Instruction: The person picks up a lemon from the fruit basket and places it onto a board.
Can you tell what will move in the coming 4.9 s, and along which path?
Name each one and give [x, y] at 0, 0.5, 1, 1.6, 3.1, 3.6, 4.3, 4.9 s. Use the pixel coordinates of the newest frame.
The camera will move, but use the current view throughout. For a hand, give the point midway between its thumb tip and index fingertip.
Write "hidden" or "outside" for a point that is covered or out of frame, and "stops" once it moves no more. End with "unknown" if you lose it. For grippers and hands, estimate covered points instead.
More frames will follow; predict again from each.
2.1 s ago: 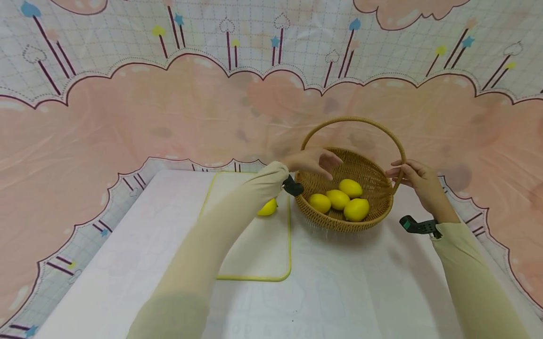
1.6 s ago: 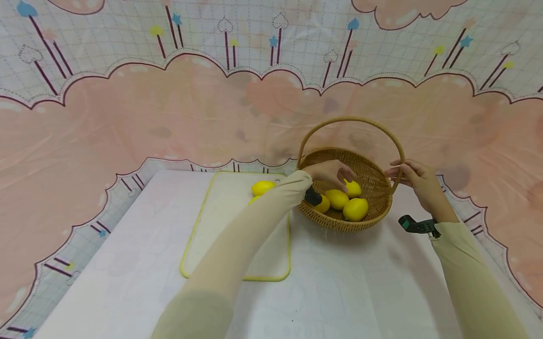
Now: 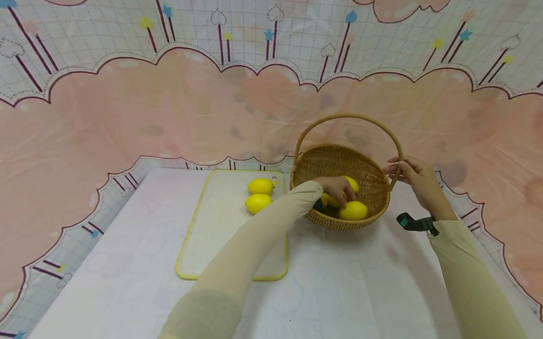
yellow lemon: [353, 211] [356, 212] [357, 212] [358, 211] [342, 172] [301, 184] [266, 211] [260, 231]
left hand: [346, 204] [347, 208] [345, 213] [348, 209] [332, 171] [291, 184] [257, 212] [253, 231]

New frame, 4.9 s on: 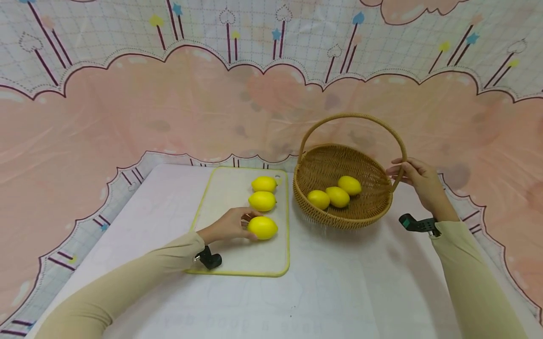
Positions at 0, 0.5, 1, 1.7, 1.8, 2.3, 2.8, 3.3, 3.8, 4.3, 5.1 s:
yellow lemon: [263, 228] [264, 224] [263, 224] [262, 222] [262, 222] [262, 223] [263, 225] [263, 224] [273, 223] stops
left hand: [256, 227] [256, 224] [254, 223] [253, 221] [253, 221] [253, 221] [254, 222] [253, 221] [256, 208] [302, 173] [322, 179]

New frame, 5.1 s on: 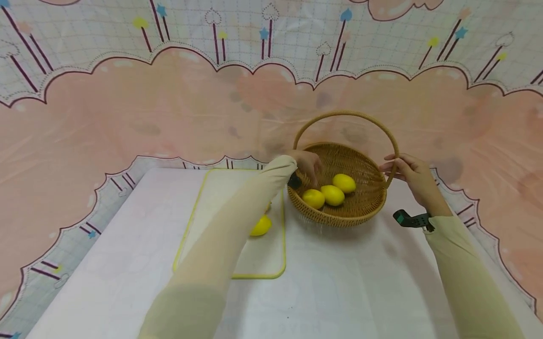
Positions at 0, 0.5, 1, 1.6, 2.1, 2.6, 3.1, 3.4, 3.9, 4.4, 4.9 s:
yellow lemon: [313, 199] [314, 199] [314, 200] [317, 205] [323, 208] [328, 208] [327, 209] [327, 208] [335, 197] [336, 177] [309, 182]
left hand: [316, 178] [315, 189] [309, 196] [313, 200] [314, 205] [317, 209] [319, 207] [319, 208] [328, 194] [329, 176] [301, 181]

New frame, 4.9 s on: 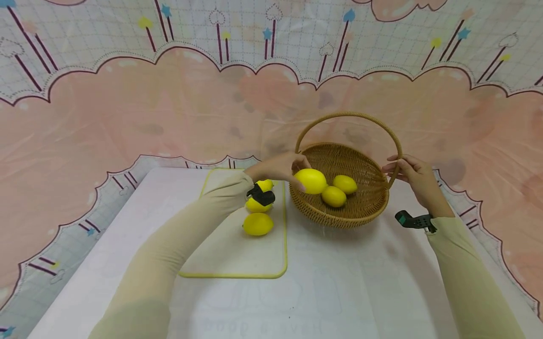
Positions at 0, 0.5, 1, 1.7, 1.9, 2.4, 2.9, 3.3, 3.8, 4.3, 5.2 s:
yellow lemon: [311, 182] [265, 174] [235, 169] [221, 178] [222, 181] [223, 181] [226, 181] stops
left hand: [303, 181] [258, 175] [229, 170] [215, 178] [216, 180] [215, 180] [216, 181] [218, 183] [219, 180] [220, 182] [222, 176]

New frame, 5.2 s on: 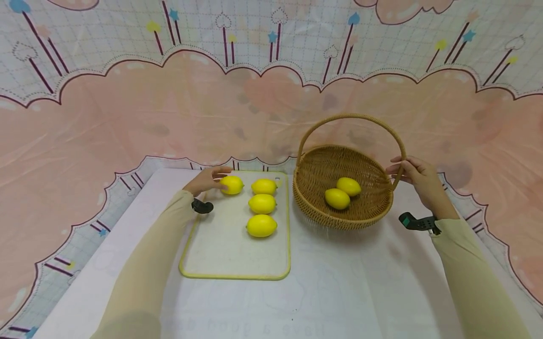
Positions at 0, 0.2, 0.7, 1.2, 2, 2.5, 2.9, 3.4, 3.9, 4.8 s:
yellow lemon: [337, 199] [337, 199] [337, 199] [337, 199] [338, 199] [336, 207] [337, 209] [336, 210] [342, 206] [337, 174]
left hand: [226, 178] [237, 163] [315, 167] [337, 173] [333, 196] [333, 203] [332, 205] [329, 208] [336, 203] [330, 174]

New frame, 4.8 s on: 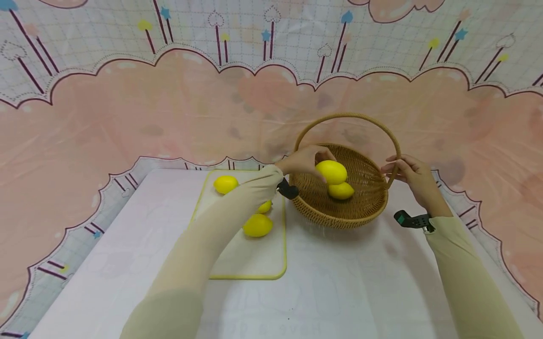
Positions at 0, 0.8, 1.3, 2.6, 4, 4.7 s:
yellow lemon: [332, 172] [248, 181] [227, 198] [223, 199] stops
left hand: [326, 173] [243, 181] [223, 198] [217, 197] [240, 165] [330, 165]

